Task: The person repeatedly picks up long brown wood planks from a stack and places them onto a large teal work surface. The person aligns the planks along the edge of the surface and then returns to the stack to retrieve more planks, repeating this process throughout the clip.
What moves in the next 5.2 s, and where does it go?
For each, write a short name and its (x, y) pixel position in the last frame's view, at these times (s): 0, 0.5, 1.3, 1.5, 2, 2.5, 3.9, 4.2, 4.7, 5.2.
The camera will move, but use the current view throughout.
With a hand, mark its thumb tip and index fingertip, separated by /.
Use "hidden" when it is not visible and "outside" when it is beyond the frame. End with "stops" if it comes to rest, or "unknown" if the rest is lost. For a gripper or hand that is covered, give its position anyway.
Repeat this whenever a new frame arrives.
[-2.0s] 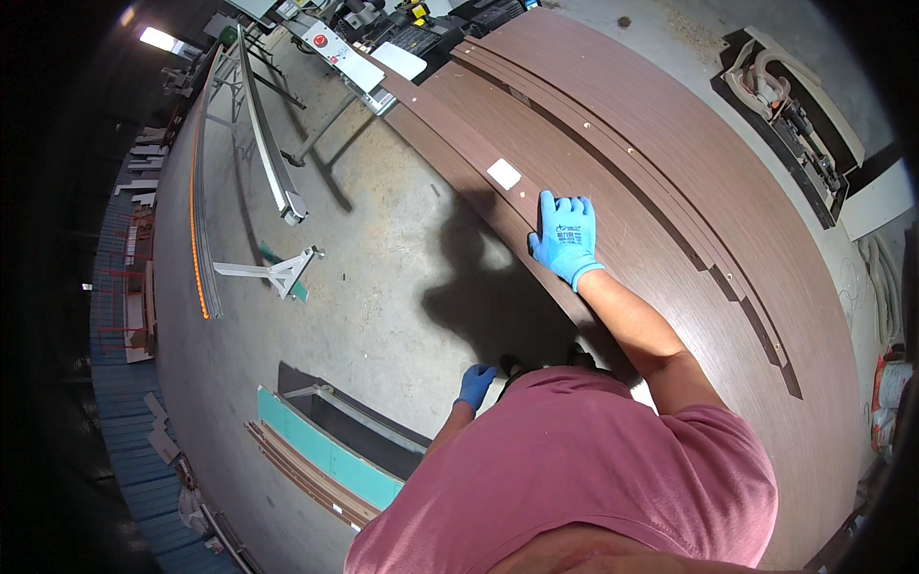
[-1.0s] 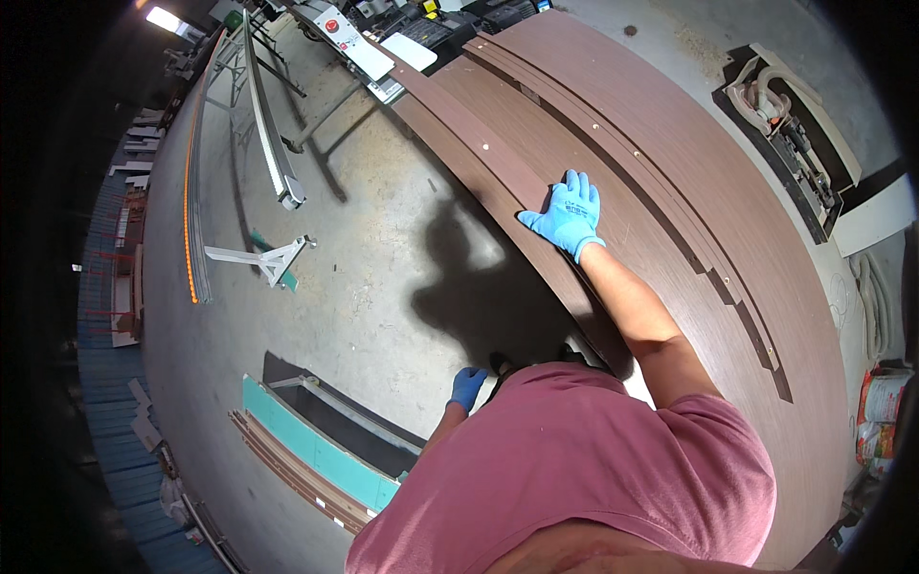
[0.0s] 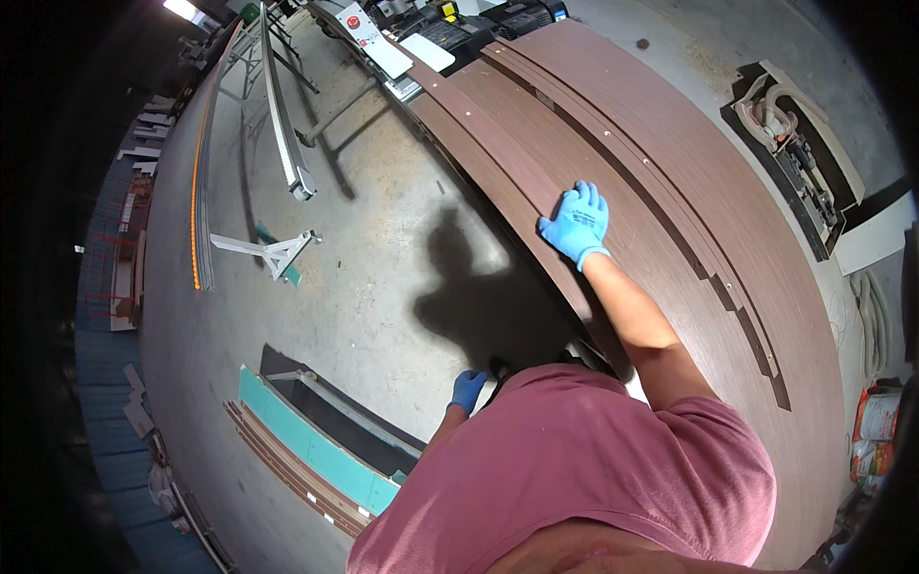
long brown wood plank: (505, 155) (514, 171) (542, 202) (585, 244) (689, 349) (701, 365) (382, 573) (353, 564) outside (338, 573)
left hand: (485, 371)/(483, 375) (484, 374)/(482, 378) (488, 354)/(482, 349) (520, 311)/(509, 289) (631, 302)/(653, 266) (641, 327)/(669, 291) (384, 565)/(360, 538) outside/(364, 564) outside (470, 566)/outside
right hand: (546, 221)/(574, 194) (589, 277)/(616, 247) (593, 280)/(612, 252) (633, 335)/(654, 295) (719, 458)/(736, 431) (715, 462)/(733, 454) (434, 516)/(465, 513) (422, 398)/(417, 371) (324, 476)/(316, 468) (336, 489)/(335, 487)

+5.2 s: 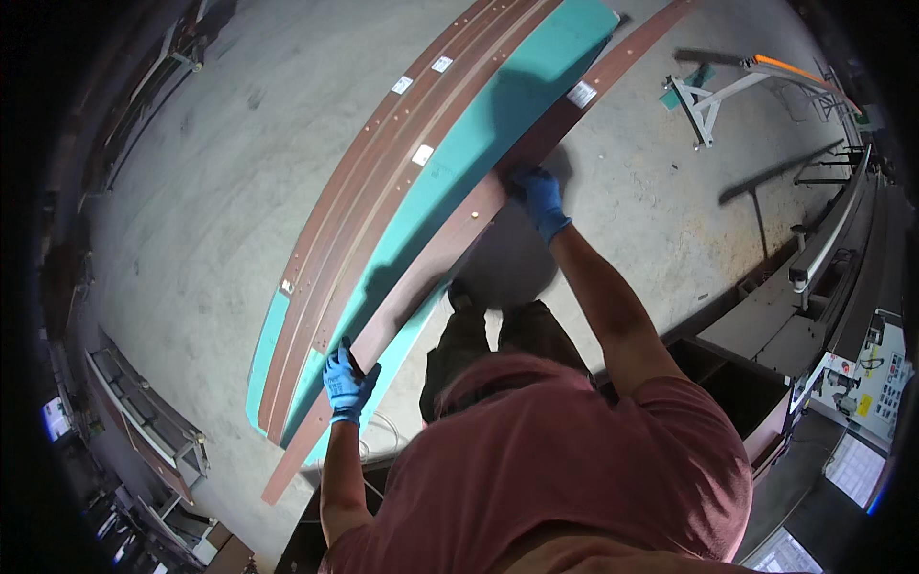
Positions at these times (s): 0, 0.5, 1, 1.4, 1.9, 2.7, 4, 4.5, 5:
long brown wood plank: (438, 255) (406, 102) (365, 116) (353, 203) (345, 183) (367, 121) (762, 317) stops
long brown wood plank: hidden hidden hidden hidden hidden hidden (747, 448) (729, 457) (702, 474)
left hand: (376, 368)/(344, 338) (373, 316)/(343, 294) (363, 289)/(354, 269) (368, 296)/(344, 289) (361, 308)/(367, 304) (365, 304)/(366, 302) (528, 325)/(522, 329) (576, 306)/(568, 305) (617, 327)/(610, 321)
right hand: (514, 171)/(514, 166) (465, 146)/(467, 144) (453, 151)/(452, 150) (456, 145)/(454, 142) (454, 147)/(454, 149) (446, 161)/(454, 160) (632, 406)/(636, 403) (707, 465)/(718, 478) (689, 483)/(694, 492)

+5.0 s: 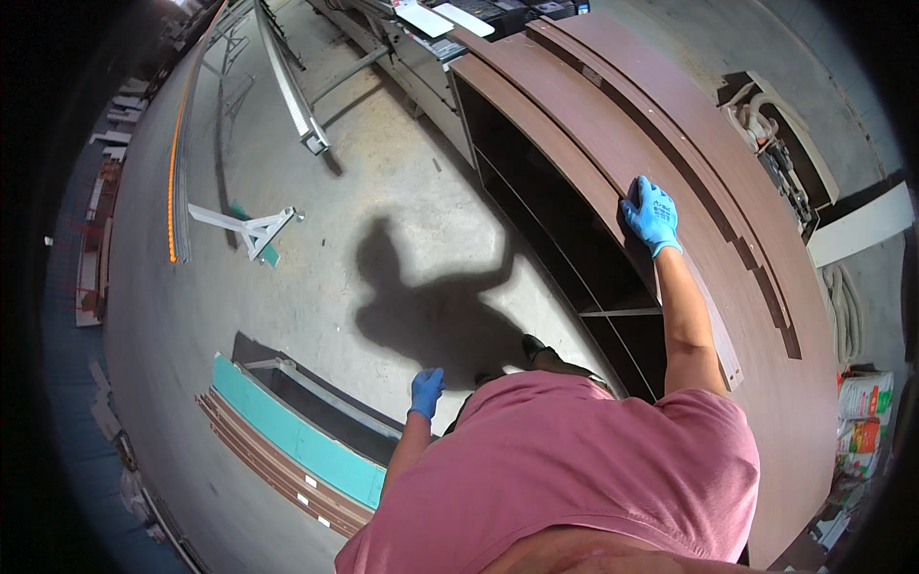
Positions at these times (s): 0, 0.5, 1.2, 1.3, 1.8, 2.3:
long brown wood plank: (610, 169) (629, 199) (671, 252) (691, 255) (753, 298) (696, 295)
left hand: (440, 369)/(440, 371) (493, 329)/(488, 336) (637, 277)/(649, 235) (657, 274)/(678, 231) (708, 262)/(750, 236) (655, 355)/(669, 302)
right hand: (623, 202)/(638, 179) (662, 260)/(676, 240) (729, 394)/(746, 376) (730, 402)/(747, 385) (816, 404)/(830, 384) (855, 230)/(862, 214)

